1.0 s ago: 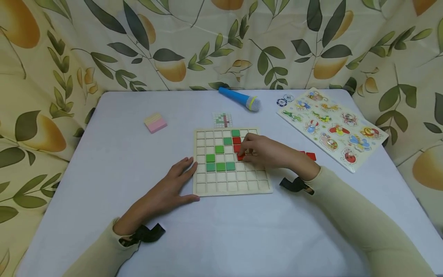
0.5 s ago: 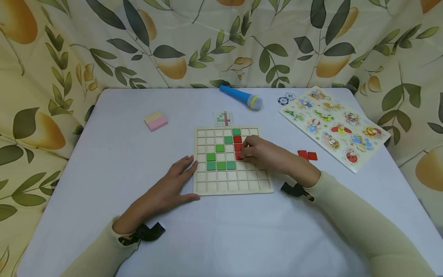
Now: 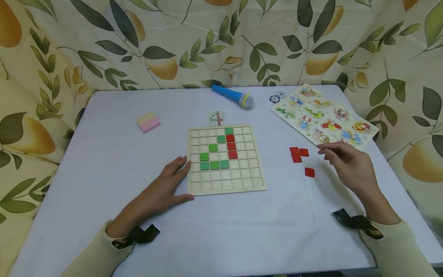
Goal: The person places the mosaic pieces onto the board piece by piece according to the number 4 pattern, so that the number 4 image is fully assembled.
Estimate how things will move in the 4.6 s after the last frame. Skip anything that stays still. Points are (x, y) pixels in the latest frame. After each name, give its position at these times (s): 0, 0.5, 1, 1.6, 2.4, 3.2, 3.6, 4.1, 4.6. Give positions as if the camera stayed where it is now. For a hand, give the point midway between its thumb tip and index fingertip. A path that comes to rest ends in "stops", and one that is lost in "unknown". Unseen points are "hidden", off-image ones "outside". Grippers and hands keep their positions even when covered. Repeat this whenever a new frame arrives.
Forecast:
red square mosaic tile: (309, 172) (309, 172) (306, 169) (251, 162) (233, 163) stops
red square mosaic tile: (304, 152) (304, 152) (304, 152) (304, 152) (304, 152) (304, 152) (304, 152) (268, 157) (233, 172)
right hand: (324, 150) (318, 173) (314, 170) (262, 167) (244, 169) (313, 150) (312, 152) (279, 160) (245, 178)

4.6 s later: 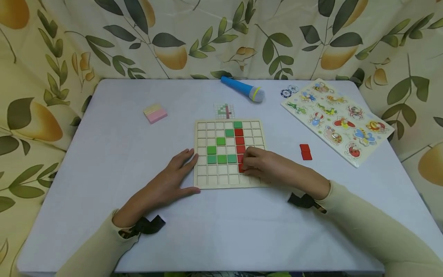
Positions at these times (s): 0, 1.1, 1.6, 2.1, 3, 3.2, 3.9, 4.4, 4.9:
red square mosaic tile: (307, 156) (307, 156) (308, 157) (307, 159) (243, 180) stops
right hand: (253, 174) (324, 155) (319, 158) (317, 161) (255, 187) (256, 188) (311, 140) (313, 147) (313, 148)

